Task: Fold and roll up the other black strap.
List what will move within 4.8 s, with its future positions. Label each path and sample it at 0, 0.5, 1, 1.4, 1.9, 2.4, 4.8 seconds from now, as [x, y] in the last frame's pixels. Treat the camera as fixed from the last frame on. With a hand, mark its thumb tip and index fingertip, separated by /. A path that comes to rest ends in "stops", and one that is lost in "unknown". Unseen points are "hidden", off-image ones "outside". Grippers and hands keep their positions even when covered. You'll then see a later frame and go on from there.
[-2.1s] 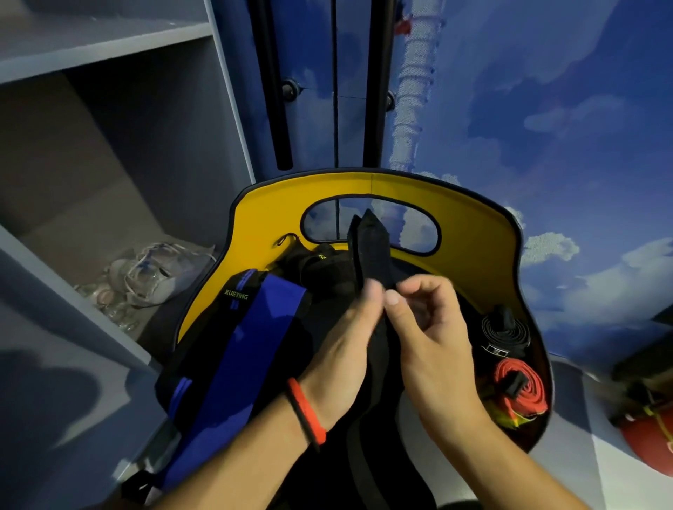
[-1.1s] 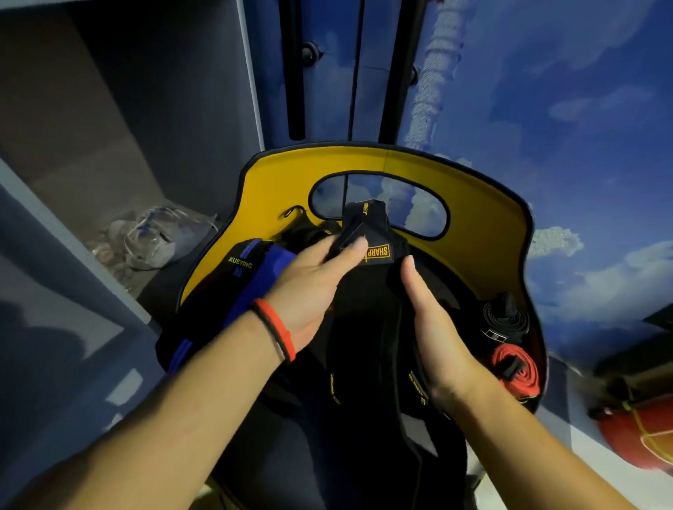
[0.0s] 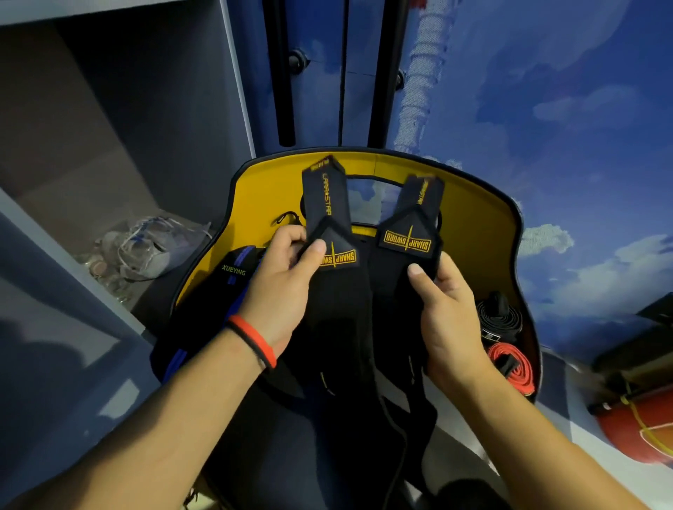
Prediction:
black wrist straps with yellow logo: [357, 336] [350, 340] [384, 361] [391, 362] [403, 362] [377, 345] [361, 346]
left hand: [326, 239]/[322, 233] [306, 242]/[309, 209] [339, 263]/[350, 232] [355, 279]/[365, 228] [387, 264]/[382, 231] [330, 237]/[319, 206] [317, 223]/[343, 243]
right hand: [412, 268]/[403, 243] [418, 251]/[405, 254] [390, 248]/[370, 255] [403, 240]/[384, 254] [412, 232]/[415, 271] [361, 287]/[350, 282] [357, 281]/[364, 287]

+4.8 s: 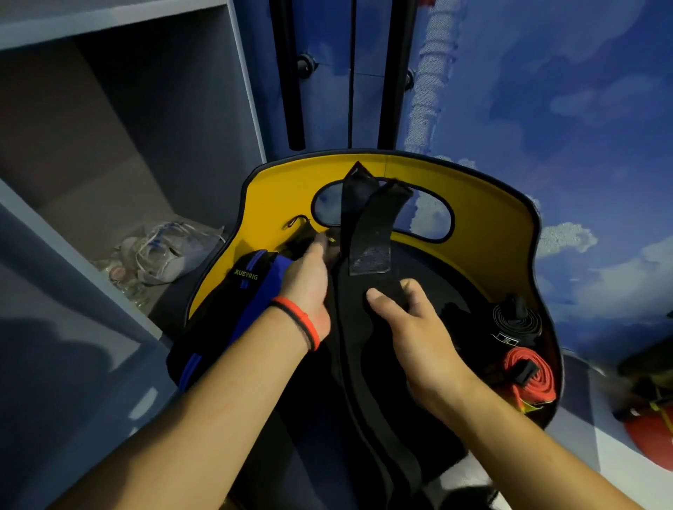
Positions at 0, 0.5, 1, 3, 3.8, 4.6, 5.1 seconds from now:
black wrist straps with yellow logo: [373, 352] [384, 357] [397, 354] [403, 385] [398, 390] [405, 383] [398, 382]
left hand: [327, 228]/[354, 247] [380, 267]/[382, 256] [395, 279]/[393, 276] [395, 328]/[383, 325] [390, 358]/[376, 353] [396, 410]/[378, 396] [377, 484]/[368, 460]
right hand: [368, 287]/[375, 293] [400, 268]/[389, 280] [404, 280]/[397, 292] [412, 362]/[412, 379] [412, 402]/[407, 425] [409, 456]/[413, 467] [415, 485]/[411, 475]

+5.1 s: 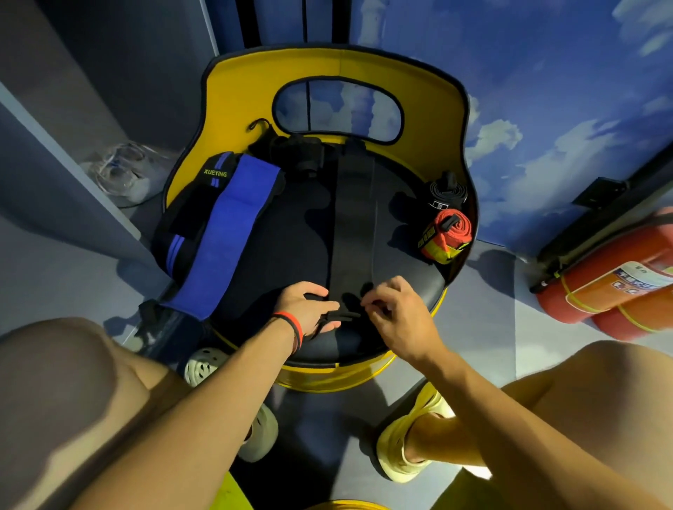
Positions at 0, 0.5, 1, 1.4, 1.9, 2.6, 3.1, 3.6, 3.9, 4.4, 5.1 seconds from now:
black wrist straps with yellow logo: [353, 237] [352, 240] [355, 241] [355, 239] [353, 235] [355, 234] [355, 240] [355, 235] [355, 239] [355, 245] [353, 253]
left hand: [339, 309]/[332, 297] [327, 299]/[324, 290] [336, 325]/[342, 317] [341, 307]/[341, 311] [338, 314]/[339, 299] [338, 287]/[332, 293] [341, 321]/[339, 307] [339, 294]/[334, 289] [338, 310]/[343, 289] [341, 290]/[334, 294] [350, 308]/[344, 285]
right hand: [367, 305]/[364, 300] [363, 322]/[359, 308] [362, 324]/[359, 313] [363, 320]/[360, 309] [362, 309]/[355, 300] [358, 312]/[358, 290] [354, 332]/[359, 310] [359, 303]/[363, 289] [360, 288]/[371, 288] [357, 311]/[367, 291] [363, 281]/[373, 285]

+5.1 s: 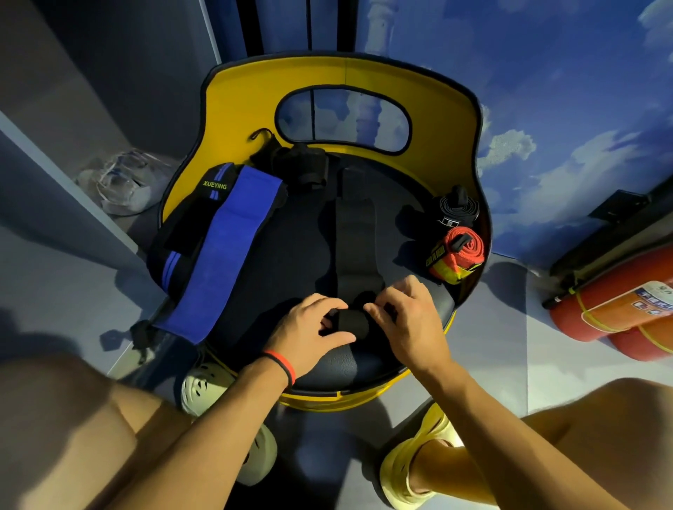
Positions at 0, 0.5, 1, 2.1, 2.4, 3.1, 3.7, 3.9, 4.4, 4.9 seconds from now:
black wrist straps with yellow logo: [356, 273] [356, 286] [357, 284] [359, 286] [355, 287] [362, 292] [361, 281] [363, 290] [371, 287] [363, 278]
left hand: [353, 333]/[347, 307] [358, 294]/[333, 290] [333, 289]/[337, 287] [359, 287]/[333, 297] [343, 282]/[327, 294] [359, 287]/[348, 305] [363, 283]/[348, 291] [355, 288]/[340, 307] [359, 269]/[341, 289] [350, 274]/[334, 303]
right hand: [367, 304]/[378, 308] [368, 351]/[366, 310] [364, 325]/[361, 294] [365, 326]/[374, 290] [362, 299]/[366, 306] [370, 283]/[382, 304] [366, 277]/[379, 301] [373, 298]/[375, 277] [368, 295]/[376, 271] [365, 275]/[372, 282]

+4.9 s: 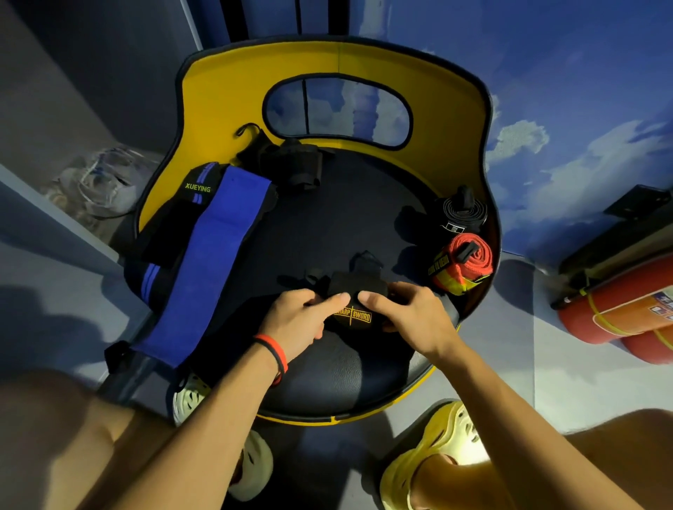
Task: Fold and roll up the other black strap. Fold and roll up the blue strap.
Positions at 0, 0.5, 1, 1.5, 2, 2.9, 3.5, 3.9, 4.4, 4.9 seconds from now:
black wrist straps with yellow logo: [355, 301] [356, 327] [334, 291] [326, 292] [332, 244] [426, 194] [409, 190] [442, 182] stops
blue wrist strap: [208, 263] [208, 263] [208, 263] [208, 263] [208, 263] [208, 263] [208, 263] [191, 259] [247, 261] [292, 260]
left hand: [343, 290]/[327, 320] [353, 292]/[345, 303] [330, 301]/[319, 256] [324, 278]/[319, 247] [330, 217]/[330, 202] [266, 221]/[260, 225] [247, 231]/[239, 235] [219, 253]/[208, 232] [271, 265]/[290, 229] [267, 208]/[278, 213]
right hand: [360, 292]/[368, 296] [362, 299]/[361, 321] [339, 307]/[352, 253] [337, 272]/[323, 252] [336, 250]/[335, 205] [424, 205]/[402, 180] [395, 213]/[394, 165] [272, 183]/[303, 175] [250, 203]/[274, 214] [318, 219]/[296, 227]

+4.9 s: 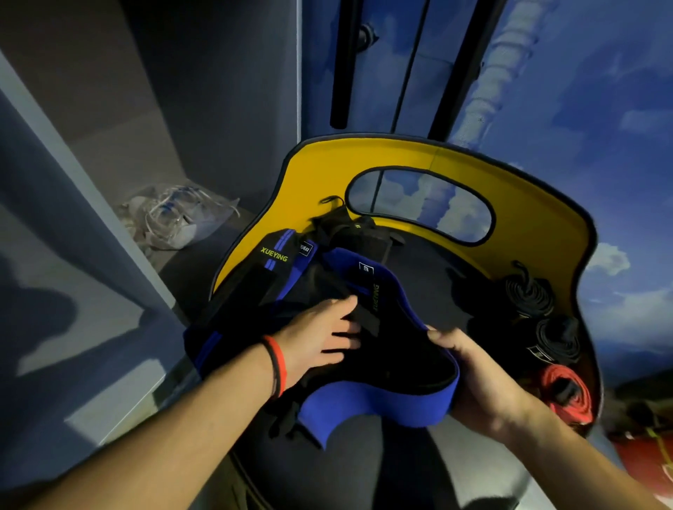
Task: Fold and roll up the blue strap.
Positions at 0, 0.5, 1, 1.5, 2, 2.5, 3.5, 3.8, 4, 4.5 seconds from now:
blue wrist strap: [415, 400] [451, 392] [453, 400] [445, 397] [444, 399] [441, 406] [461, 429] [474, 436] [488, 417] [476, 406]
blue wrist strap: [297, 268] [297, 268] [297, 268] [297, 268] [297, 268] [253, 309] [415, 343] [420, 362] [394, 362] [393, 347]
black strap with blue stripes: [352, 310] [407, 358] [346, 371] [358, 372] stops
black XUEYING strap with blue stripes: [244, 294] [244, 294] [244, 294] [266, 290] [317, 259] [394, 249] stops
left hand: [358, 302]/[362, 305] [376, 300]/[400, 304] [342, 301]/[320, 257] [278, 315]/[265, 256] [321, 203]/[273, 166] [253, 309]/[264, 268] [427, 310]/[424, 286] [405, 314]/[383, 309] [400, 276]/[397, 281] [405, 289]/[405, 268]
right hand: [430, 341]/[394, 337] [435, 349]/[398, 323] [428, 350]/[414, 327] [416, 345]/[405, 356] [413, 345]/[402, 349] [419, 379]/[405, 339] [441, 313]/[421, 289] [444, 317]/[427, 293] [435, 327]/[427, 303] [443, 305]/[433, 297]

